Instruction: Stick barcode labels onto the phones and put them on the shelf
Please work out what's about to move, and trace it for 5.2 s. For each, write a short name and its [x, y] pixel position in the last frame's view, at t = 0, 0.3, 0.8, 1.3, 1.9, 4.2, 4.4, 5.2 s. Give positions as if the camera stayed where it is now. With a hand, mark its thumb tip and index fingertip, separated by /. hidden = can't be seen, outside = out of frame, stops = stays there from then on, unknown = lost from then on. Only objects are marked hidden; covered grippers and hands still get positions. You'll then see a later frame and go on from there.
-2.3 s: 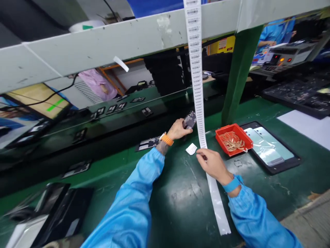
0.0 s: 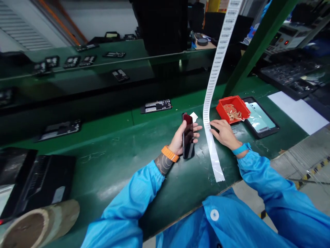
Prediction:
black phone with exposed internals: [188, 136] [197, 130] [196, 129] [182, 121] [179, 118] hidden [140, 72] [140, 72]
black phone with exposed internals: [157, 106] [157, 106] [157, 106] [157, 106] [157, 106] [157, 106] [157, 106] [201, 128]
small white barcode label: hidden [207, 128] [204, 127] [188, 133] [183, 139] hidden hidden hidden
left hand: [186, 118]/[198, 124] [199, 113]/[205, 122] [200, 113]/[205, 123] [171, 105]/[191, 107] [163, 103]/[186, 101] unknown
right hand: [211, 130]/[208, 124] [208, 129]/[206, 127] [208, 131]/[204, 130] [192, 131]/[193, 134] [182, 137]/[186, 142] [205, 125]/[200, 125] [204, 127]/[199, 127] unknown

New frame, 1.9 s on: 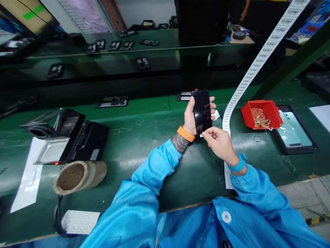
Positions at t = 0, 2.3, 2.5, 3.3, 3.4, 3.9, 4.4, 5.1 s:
black phone with exposed internals: [202, 112] hidden [169, 62] stops
black phone with exposed internals: [188, 96] [188, 96] [188, 96] [226, 126] [224, 129] [214, 133] [217, 135] [212, 132]
right hand: [202, 132]/[204, 138] [227, 125]/[221, 124] [225, 127]/[220, 125] unknown

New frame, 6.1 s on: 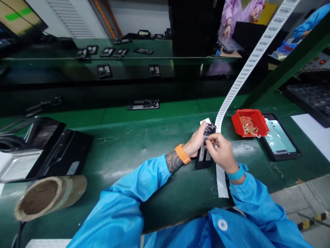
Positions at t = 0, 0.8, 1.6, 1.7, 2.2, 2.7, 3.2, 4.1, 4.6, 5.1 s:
black phone with exposed internals: [206, 146] [205, 145] [206, 147] [206, 147] [203, 140] [200, 138] [200, 139] [205, 138] [204, 141] [204, 141]
left hand: [207, 120]/[214, 134] [205, 121]/[212, 134] [209, 124]/[215, 132] [208, 124]/[215, 132] [195, 115]/[208, 126] [195, 113]/[209, 123] [197, 116]/[211, 127] [204, 118]/[215, 127] [208, 120]/[215, 130] [209, 120]/[215, 129]
right hand: [208, 141]/[208, 141] [205, 143]/[202, 145] [206, 142]/[206, 145] [206, 142]/[206, 145] [207, 143]/[207, 147] [263, 118]/[260, 125] [260, 121]/[256, 125] [217, 134]/[213, 133] [216, 136]/[213, 134] [218, 137]/[212, 135]

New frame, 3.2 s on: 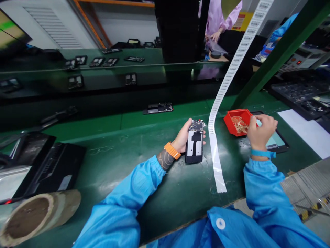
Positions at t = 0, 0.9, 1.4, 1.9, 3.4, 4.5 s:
long white barcode label strip: [225, 86] [222, 93] stops
left hand: [191, 119]/[204, 129] [197, 120]/[209, 128] [202, 122]/[209, 131] [202, 122]/[209, 130] [193, 118]/[214, 128] [190, 119]/[210, 124]
right hand: [249, 120]/[246, 123] [211, 135]/[207, 134] [211, 137]/[207, 135] [212, 138]/[207, 136] [215, 133]/[209, 129] [213, 133]/[214, 137]

